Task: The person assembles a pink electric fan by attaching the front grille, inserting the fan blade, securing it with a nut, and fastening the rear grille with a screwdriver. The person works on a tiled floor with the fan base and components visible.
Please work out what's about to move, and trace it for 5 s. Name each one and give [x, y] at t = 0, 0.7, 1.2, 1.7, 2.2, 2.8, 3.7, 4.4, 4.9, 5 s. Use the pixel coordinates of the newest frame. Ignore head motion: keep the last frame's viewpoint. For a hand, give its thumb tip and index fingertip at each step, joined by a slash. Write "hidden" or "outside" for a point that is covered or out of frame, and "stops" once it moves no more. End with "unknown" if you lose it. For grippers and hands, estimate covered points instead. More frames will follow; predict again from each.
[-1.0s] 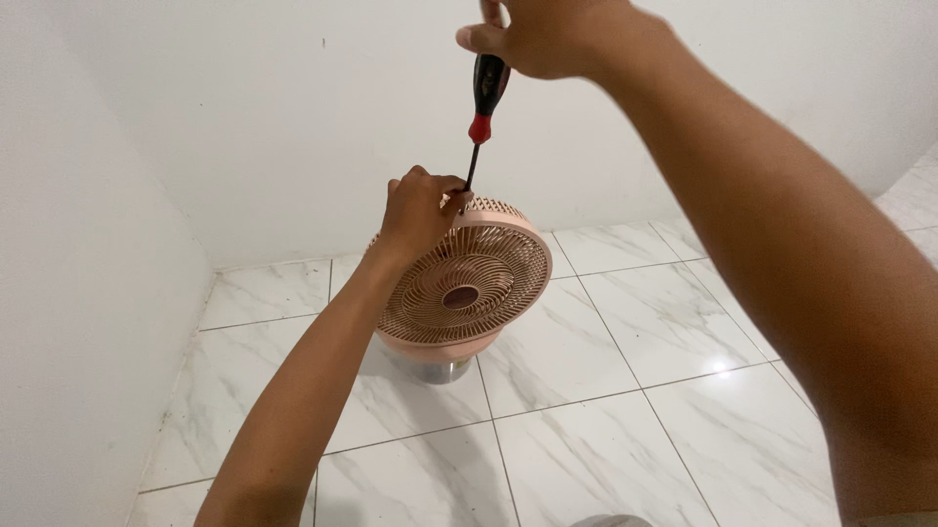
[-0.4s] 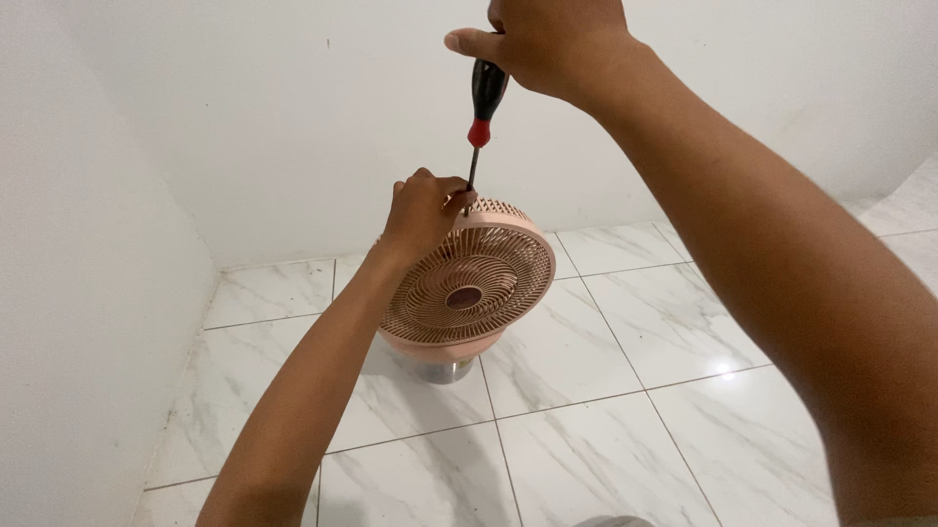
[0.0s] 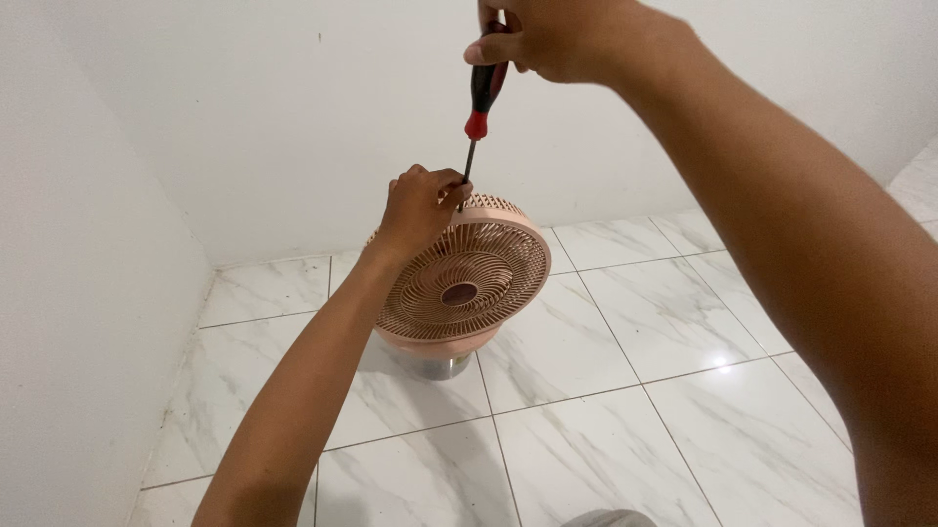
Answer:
black and red screwdriver: [476, 124] [469, 126] [479, 130] [484, 119] [529, 161] [555, 288] [555, 410] [552, 423] stops
left hand: [472, 186]/[469, 190] [471, 181]/[465, 185] [474, 181]/[472, 182] [470, 167]/[469, 165] [459, 159]/[448, 147] [507, 231]/[500, 216] [543, 400]/[551, 404] [544, 425]/[545, 425] stops
right hand: [478, 59]/[506, 49] [476, 69]/[484, 41] [459, 64]/[530, 71] [478, 54]/[519, 52] [579, 165]/[592, 144] [570, 322]/[568, 305] [558, 439]/[561, 432] [556, 447]/[559, 439] stops

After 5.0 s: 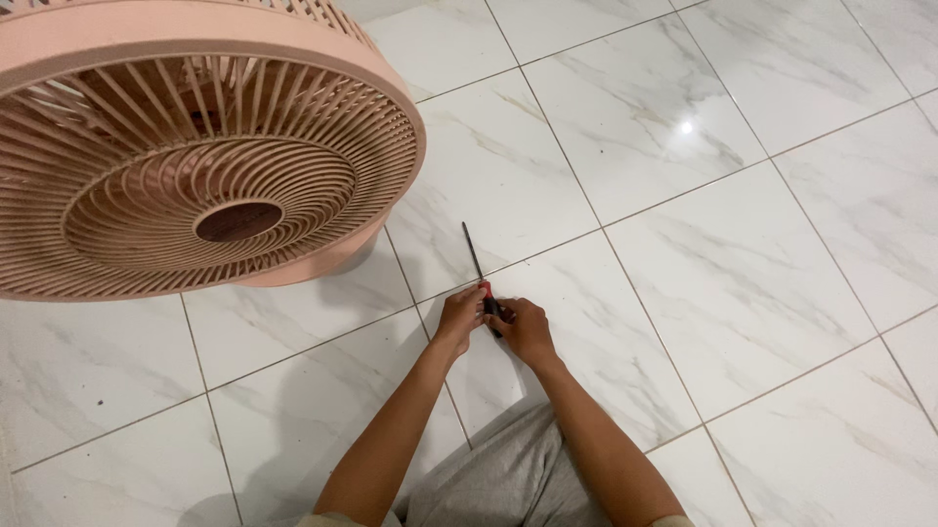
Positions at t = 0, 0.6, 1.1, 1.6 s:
black and red screwdriver: [487, 290] [489, 287] [480, 297] [475, 412]
left hand: [482, 291]/[486, 287] [487, 290]/[492, 287] [435, 310]/[423, 285] [342, 354]/[292, 285]
right hand: [489, 319]/[497, 304] [493, 316]/[501, 298] [483, 328]/[507, 289] [392, 358]/[400, 274]

